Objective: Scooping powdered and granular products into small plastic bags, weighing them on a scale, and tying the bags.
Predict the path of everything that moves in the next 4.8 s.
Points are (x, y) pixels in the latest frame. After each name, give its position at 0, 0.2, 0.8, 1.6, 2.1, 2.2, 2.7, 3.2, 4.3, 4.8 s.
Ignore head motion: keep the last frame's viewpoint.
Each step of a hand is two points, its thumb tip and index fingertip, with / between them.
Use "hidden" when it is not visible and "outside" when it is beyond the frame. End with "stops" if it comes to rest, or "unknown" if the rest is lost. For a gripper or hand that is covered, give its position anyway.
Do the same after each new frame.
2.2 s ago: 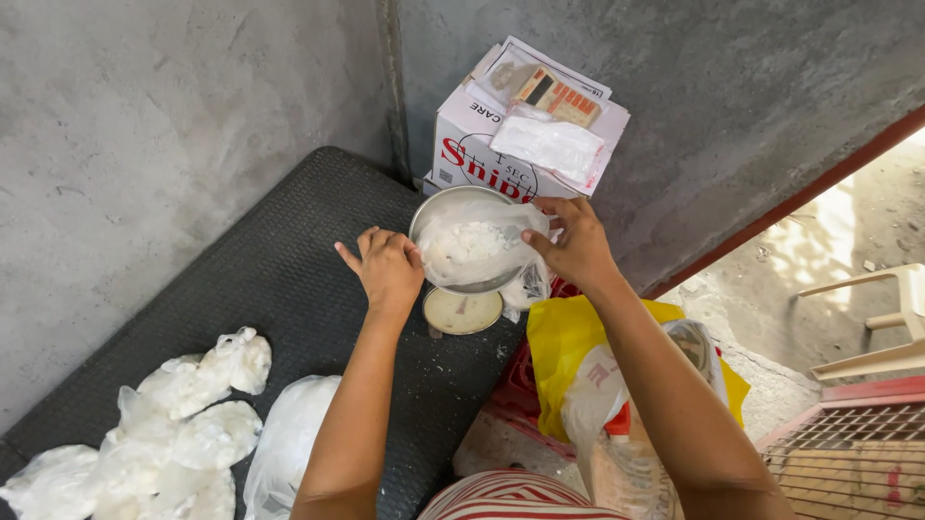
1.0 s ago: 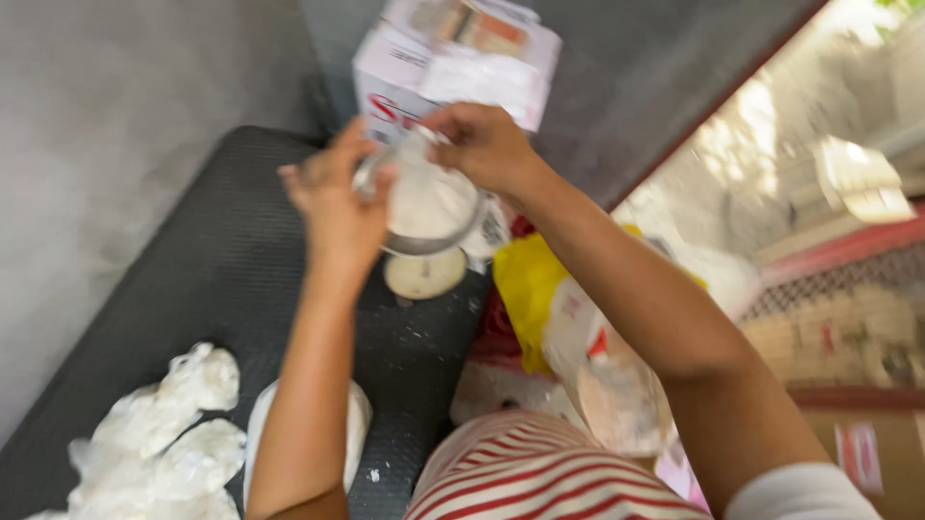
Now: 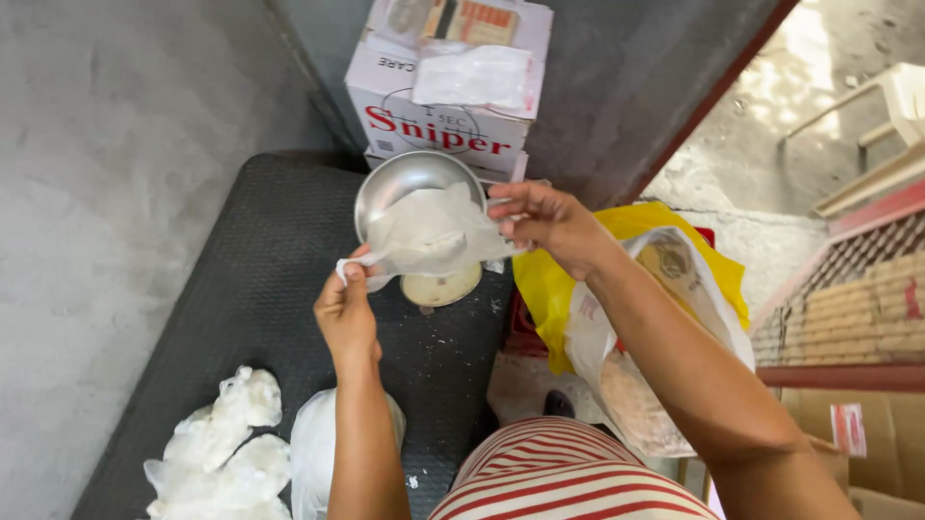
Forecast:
small clear plastic bag of white powder: (434, 234) (427, 234) (429, 255) (460, 250) stops
red plastic scoop: (644, 335) (644, 335) (644, 335) (644, 335) (644, 335) (644, 335) (644, 335) (650, 310) (643, 293) (635, 283)
yellow and white sack: (643, 318) (643, 318) (643, 318) (643, 318) (643, 318) (643, 318) (643, 318) (653, 324) (684, 326) (675, 325)
left hand: (354, 264)/(365, 251) (339, 253)/(364, 237) (369, 257)/(376, 254) (459, 297)/(391, 239) (604, 392)/(567, 336) (610, 406)/(576, 350) (620, 383)/(589, 333) (610, 342)/(569, 292) (632, 322)/(624, 281) (626, 328)/(624, 294)
right hand: (509, 229)/(492, 198) (482, 265)/(480, 229) (470, 219)/(468, 232) (694, 376)/(735, 353) (711, 473)/(730, 435) (728, 497)/(740, 457) (742, 510)/(744, 475) (634, 361)/(647, 333) (660, 316)/(658, 312) (650, 303)/(651, 295)

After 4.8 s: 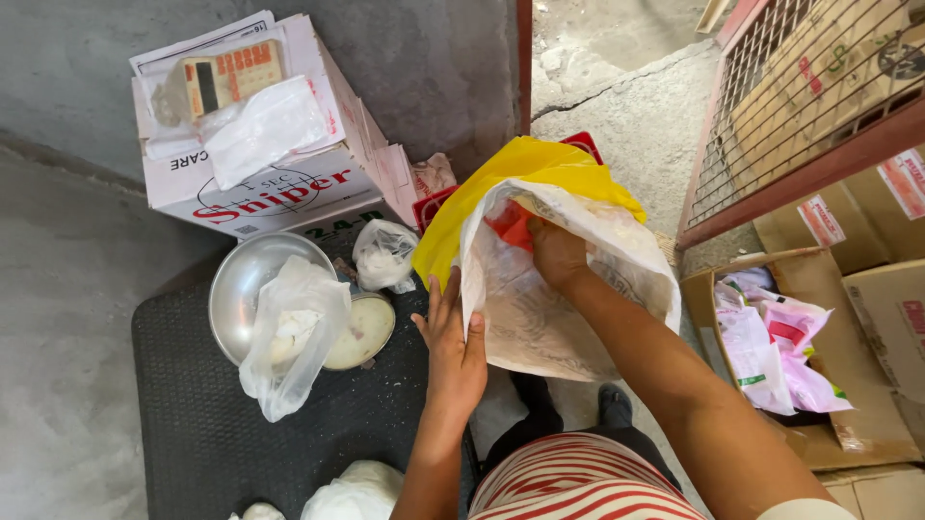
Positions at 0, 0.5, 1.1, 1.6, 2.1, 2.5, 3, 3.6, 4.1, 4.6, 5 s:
small clear plastic bag of white powder: (293, 335) (293, 335) (293, 335) (293, 335) (281, 306) (253, 318) (233, 321) (254, 316) stops
red plastic scoop: (512, 227) (508, 242) (561, 328) (595, 325) (425, 330) (284, 335) (237, 301) (470, 329) (670, 353) (638, 348) (538, 317)
yellow and white sack: (549, 260) (539, 269) (526, 277) (529, 275) (529, 275) (529, 275) (529, 275) (529, 275) (529, 275) (529, 275) (526, 259)
left hand: (479, 313)/(466, 276) (473, 318)/(446, 284) (479, 344)/(437, 312) (446, 400)/(399, 378) (268, 351)/(261, 329) (227, 352)/(198, 318) (210, 361)/(167, 325) (287, 437)/(219, 428) (501, 414)/(459, 388) (520, 378)/(478, 346) (500, 316)/(440, 283)
right hand: (536, 237)/(533, 228) (523, 257)/(533, 245) (593, 350)/(612, 338) (645, 346)/(658, 339) (467, 347)/(480, 331) (302, 337)/(306, 314) (246, 305)/(240, 286) (502, 339)/(513, 339) (711, 367)/(720, 370) (663, 372)/(673, 363) (565, 341)/(573, 318)

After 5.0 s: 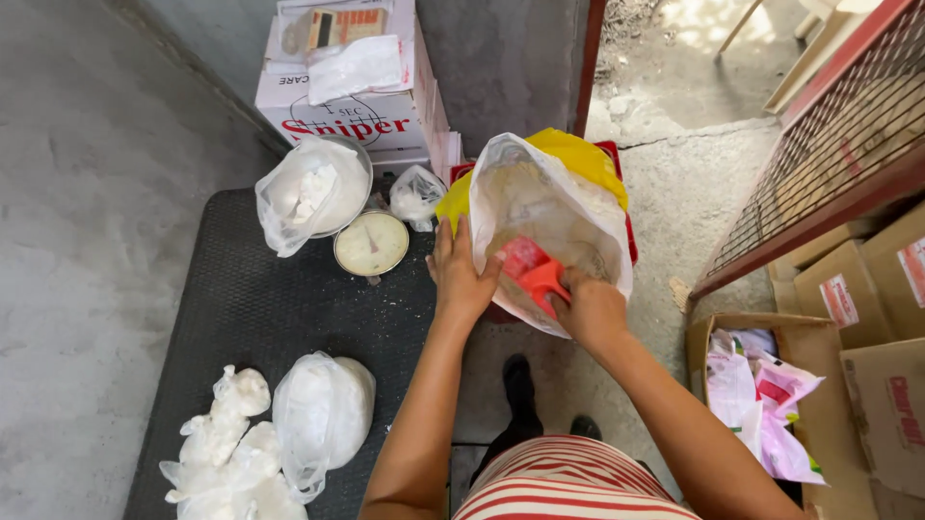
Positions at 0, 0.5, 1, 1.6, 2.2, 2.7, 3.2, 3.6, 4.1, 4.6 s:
red plastic scoop: (533, 273) (522, 244) (521, 236) (523, 236) (516, 221) (522, 254) (549, 280) (589, 290) (575, 266) (383, 185)
yellow and white sack: (541, 228) (546, 226) (552, 229) (564, 235) (544, 241) (538, 232) (532, 240) (550, 236) stops
left hand: (501, 258)/(461, 215) (477, 236)/(471, 218) (474, 228)/(464, 203) (480, 220)/(479, 204) (491, 236)/(494, 216) (481, 213)/(477, 192) (482, 248)/(467, 217) (461, 293)/(434, 265) (384, 272)/(366, 247) (360, 244)/(347, 218)
right hand: (549, 298)/(563, 283) (533, 260)/(544, 252) (539, 253)/(539, 247) (535, 250)/(539, 241) (516, 226)/(512, 225) (530, 270)/(543, 265) (573, 316)/(588, 309) (620, 317)/(629, 315) (608, 285)/(620, 282) (411, 189)/(425, 168)

